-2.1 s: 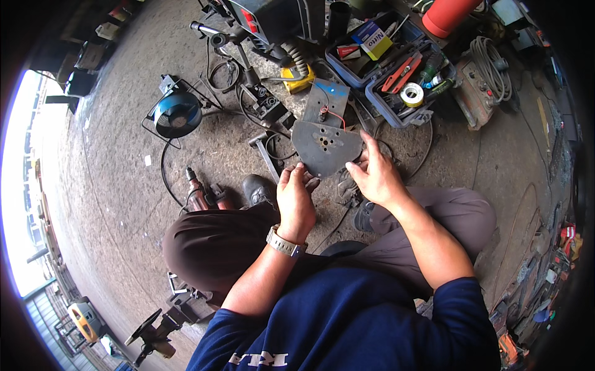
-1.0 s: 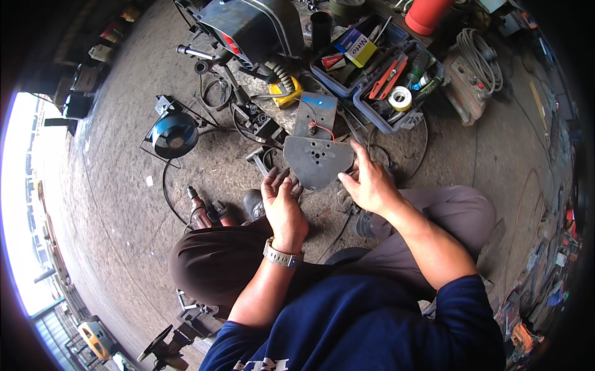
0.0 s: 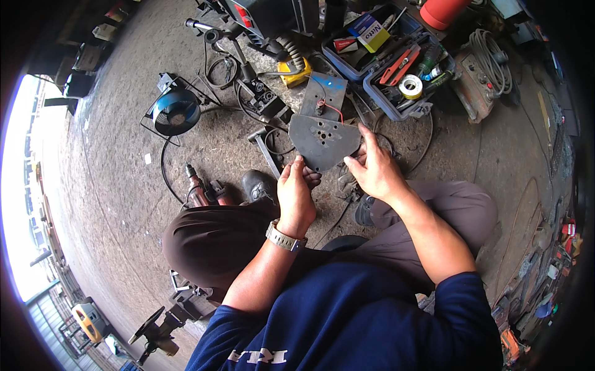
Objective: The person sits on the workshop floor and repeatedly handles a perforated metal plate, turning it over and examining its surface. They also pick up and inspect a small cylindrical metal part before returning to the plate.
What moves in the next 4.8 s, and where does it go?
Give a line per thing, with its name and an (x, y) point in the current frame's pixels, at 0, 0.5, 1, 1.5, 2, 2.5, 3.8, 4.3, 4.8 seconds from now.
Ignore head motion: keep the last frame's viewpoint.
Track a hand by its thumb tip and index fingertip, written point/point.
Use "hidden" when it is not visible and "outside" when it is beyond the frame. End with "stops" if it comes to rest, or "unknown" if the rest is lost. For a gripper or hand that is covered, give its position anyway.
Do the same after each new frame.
right hand: (348, 160)/(364, 125) (348, 161)/(365, 125) (349, 158)/(363, 127) (351, 153)/(363, 126) (351, 163)/(363, 127) (348, 162)/(363, 126) (348, 169)/(366, 124) (345, 174)/(365, 123) (344, 173)/(365, 123)

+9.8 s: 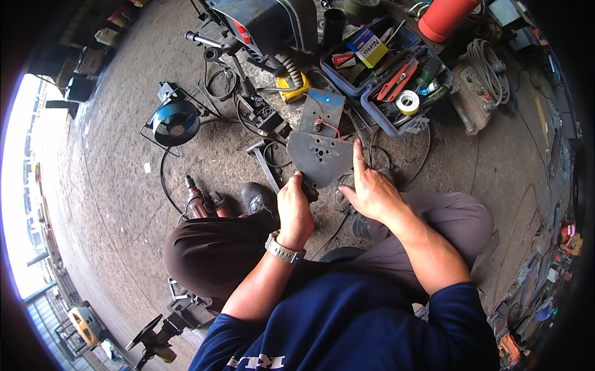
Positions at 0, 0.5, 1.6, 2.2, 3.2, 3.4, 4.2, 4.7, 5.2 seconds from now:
left hand: (296, 174)/(306, 179) (296, 173)/(307, 179) (297, 174)/(308, 180) (292, 170)/(305, 175) (355, 229)/(369, 211) (355, 223)/(364, 222) (352, 206)/(359, 208) (341, 186)/(353, 208) (341, 198)/(347, 204)
right hand: (346, 189)/(364, 139) (346, 190)/(365, 138) (342, 185)/(363, 136) (341, 182)/(359, 135) (332, 254)/(330, 246) (331, 252)/(329, 244) (325, 250)/(325, 231) (319, 236)/(326, 228) (319, 235)/(332, 226)

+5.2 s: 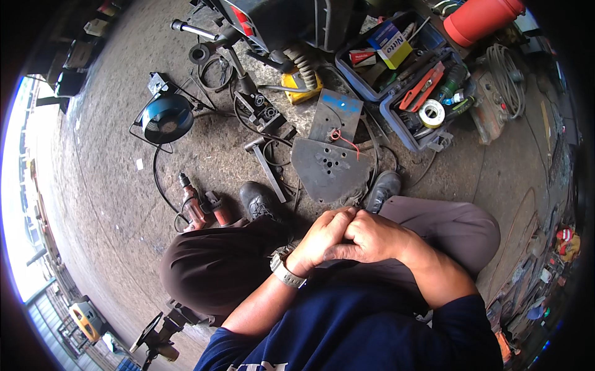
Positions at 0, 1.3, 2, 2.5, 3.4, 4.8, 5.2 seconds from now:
left hand: (354, 217)/(358, 219) (357, 212)/(366, 225) (351, 217)/(358, 225) (353, 217)/(361, 227) (351, 213)/(363, 219) (354, 242)/(355, 238) (354, 235)/(358, 228)
right hand: (329, 258)/(341, 244) (331, 266)/(334, 248) (329, 262)/(347, 247) (330, 264)/(343, 249) (354, 226)/(362, 221) (351, 229)/(330, 214) (350, 223)/(330, 173)

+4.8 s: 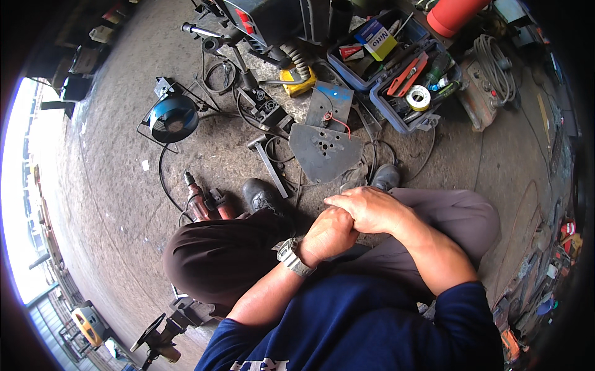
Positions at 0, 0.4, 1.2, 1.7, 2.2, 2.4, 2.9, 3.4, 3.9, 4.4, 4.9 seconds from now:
left hand: (353, 228)/(354, 224) (352, 217)/(356, 211) (354, 218)/(359, 210) (306, 188)/(297, 174) (295, 142)/(291, 142) (296, 142)/(291, 142) (294, 142)/(291, 141) (293, 141)/(292, 144) (294, 142)/(291, 146) (288, 142)/(287, 146) (289, 140)/(286, 144)
right hand: (350, 214)/(329, 200) (348, 206)/(327, 157) (352, 207)/(326, 163) (359, 161)/(369, 149) (354, 151)/(358, 147) (353, 154)/(357, 147) (354, 156)/(359, 145) (355, 157)/(359, 145) (354, 156)/(360, 146) (346, 154)/(357, 142) (344, 155)/(354, 143)

